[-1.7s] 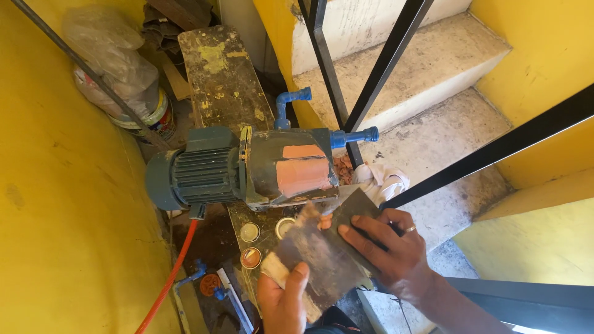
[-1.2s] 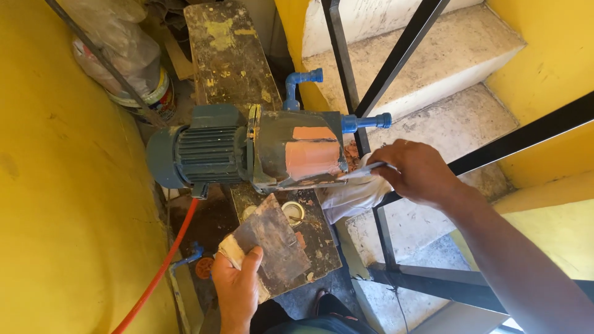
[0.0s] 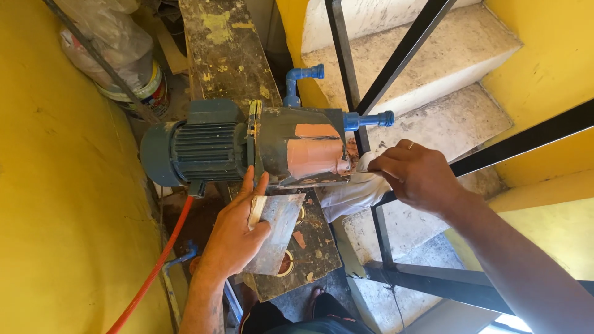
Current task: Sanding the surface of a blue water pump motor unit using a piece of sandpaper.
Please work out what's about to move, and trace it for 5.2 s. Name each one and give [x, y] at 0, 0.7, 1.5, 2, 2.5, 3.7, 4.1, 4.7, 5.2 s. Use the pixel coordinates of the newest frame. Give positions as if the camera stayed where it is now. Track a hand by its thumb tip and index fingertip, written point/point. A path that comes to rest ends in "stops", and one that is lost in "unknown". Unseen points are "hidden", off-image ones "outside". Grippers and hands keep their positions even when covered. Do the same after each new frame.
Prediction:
wide metal scraper with wooden grip: [273, 232] [269, 229] [268, 229] [270, 229] [269, 229] [268, 231] [268, 230] [265, 233] [285, 264]
small dark metal putty spreader: [366, 173] [356, 159] [357, 171] [356, 159] [367, 134] [370, 196] [366, 191] [363, 194] [380, 235]
left hand: [260, 228]/[265, 174] [257, 228]/[264, 174] [258, 227]/[265, 172] [259, 226]/[265, 173] [258, 228]/[265, 175] [256, 229]/[264, 176] [257, 228]/[265, 175] [255, 230]/[264, 176] [274, 248]/[278, 227]
right hand: [378, 175]/[374, 168] [366, 157]/[366, 150] [369, 174]/[368, 168] [366, 160]/[370, 155] [369, 138]/[364, 117] [379, 214]/[359, 198] [374, 208]/[355, 193] [371, 213]/[351, 194] [389, 232]/[384, 220]

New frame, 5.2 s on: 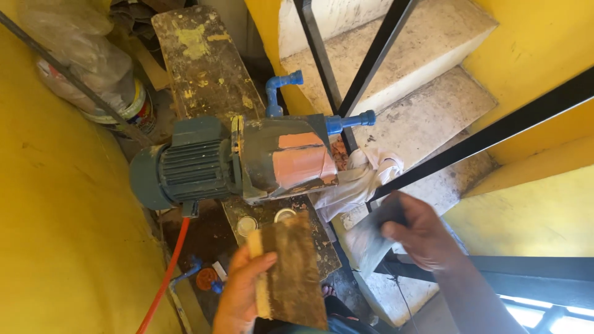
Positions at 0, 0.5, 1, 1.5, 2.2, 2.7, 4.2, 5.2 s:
wide metal scraper with wooden grip: [286, 273] [262, 243] [244, 213] [246, 211] [244, 212] [267, 245] [248, 254] [268, 259]
small dark metal putty spreader: [376, 234] [383, 203] [344, 179] [344, 160] [355, 133] [377, 155] [347, 148] [381, 154]
left hand: [273, 259]/[275, 237] [247, 232]/[251, 213] [231, 202]/[232, 186] [233, 202]/[235, 188] [232, 202]/[232, 188] [251, 231]/[252, 214] [226, 243]/[235, 226] [252, 246]/[257, 228]
right hand: [385, 231]/[379, 219] [379, 208]/[379, 199] [352, 183]/[345, 176] [350, 157]/[349, 149] [355, 131]/[352, 118] [383, 142]/[377, 128] [350, 147]/[349, 136] [389, 142]/[388, 130]

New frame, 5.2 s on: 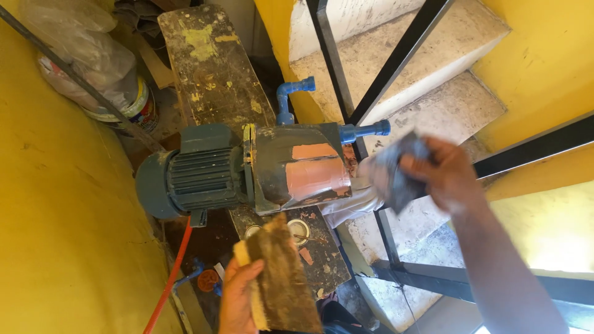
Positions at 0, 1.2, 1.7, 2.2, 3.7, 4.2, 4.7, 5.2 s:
wide metal scraper with wooden grip: [278, 278] [279, 290] [275, 290] [310, 288] [264, 302] [318, 300] [287, 283] [270, 263]
small dark metal putty spreader: [395, 173] [362, 179] [374, 149] [386, 218] [365, 183] [392, 266] [395, 238] [370, 213]
left hand: [261, 265]/[265, 245] [260, 277]/[264, 256] [258, 279]/[264, 254] [298, 275]/[308, 255] [246, 295]/[250, 274] [308, 289]/[316, 261] [271, 271]/[271, 250] [256, 250]/[259, 234]
right hand: [404, 161]/[402, 147] [371, 181]/[370, 171] [375, 147]/[374, 136] [396, 208]/[387, 193] [362, 198]/[357, 180] [401, 259]/[387, 245] [390, 246]/[395, 239] [378, 238]/[354, 214]

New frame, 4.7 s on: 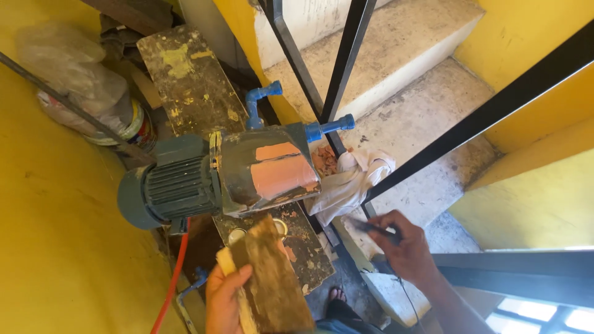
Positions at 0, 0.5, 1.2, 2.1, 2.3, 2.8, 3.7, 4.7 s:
wide metal scraper with wooden grip: [265, 280] [247, 262] [249, 261] [264, 222] [277, 248] [258, 257] [288, 271] [262, 250]
small dark metal putty spreader: [371, 228] [339, 205] [329, 241] [321, 272] [315, 261] [383, 319] [357, 237] [343, 249]
left hand: [247, 269]/[249, 250] [231, 250]/[236, 236] [237, 250]/[244, 232] [252, 235]/[254, 209] [267, 256]/[279, 240] [275, 274]/[289, 258] [275, 272]/[283, 242] [251, 243]/[255, 212]
right hand: [366, 236]/[372, 229] [350, 229]/[322, 208] [345, 252]/[332, 228] [330, 279]/[330, 261] [325, 263]/[329, 253] [367, 313]/[361, 276] [367, 262]/[351, 247] [354, 267]/[355, 250]

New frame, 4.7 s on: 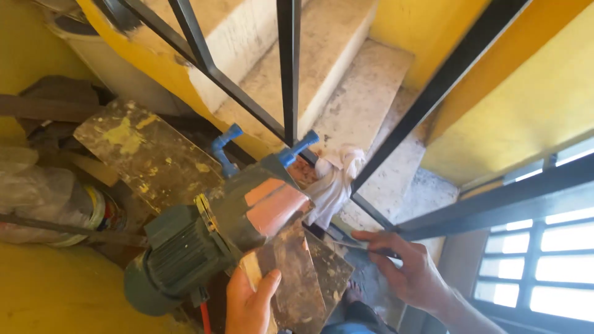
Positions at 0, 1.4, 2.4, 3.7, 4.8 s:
wide metal scraper with wooden grip: [286, 280] [226, 262] [225, 253] stops
small dark metal putty spreader: [360, 246] [337, 218] [337, 224] [319, 219] [317, 219]
left hand: [273, 278]/[263, 246] [210, 263]/[202, 243] [205, 254]/[203, 234] stops
right hand: [377, 258]/[371, 242] [346, 235]/[323, 224] [344, 245]/[322, 231] [323, 241]/[304, 230] [320, 244]/[302, 229]

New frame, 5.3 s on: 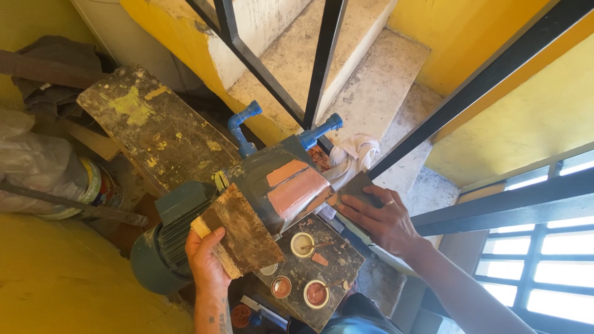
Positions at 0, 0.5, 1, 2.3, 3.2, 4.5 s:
wide metal scraper with wooden grip: [238, 232] [238, 231] [237, 233] [243, 263] [294, 333] outside
small dark metal putty spreader: [355, 197] [353, 189] [357, 188] [369, 242] [351, 179] [333, 172]
left hand: [218, 229]/[217, 212] [219, 231]/[215, 211] [219, 230]/[214, 208] [226, 258]/[224, 235] [273, 327]/[268, 303] outside/[257, 323]
right hand: [357, 220]/[342, 206] [359, 210]/[338, 199] [365, 207]/[342, 193] [378, 251]/[367, 232] [365, 181]/[360, 177] [338, 170]/[339, 160]

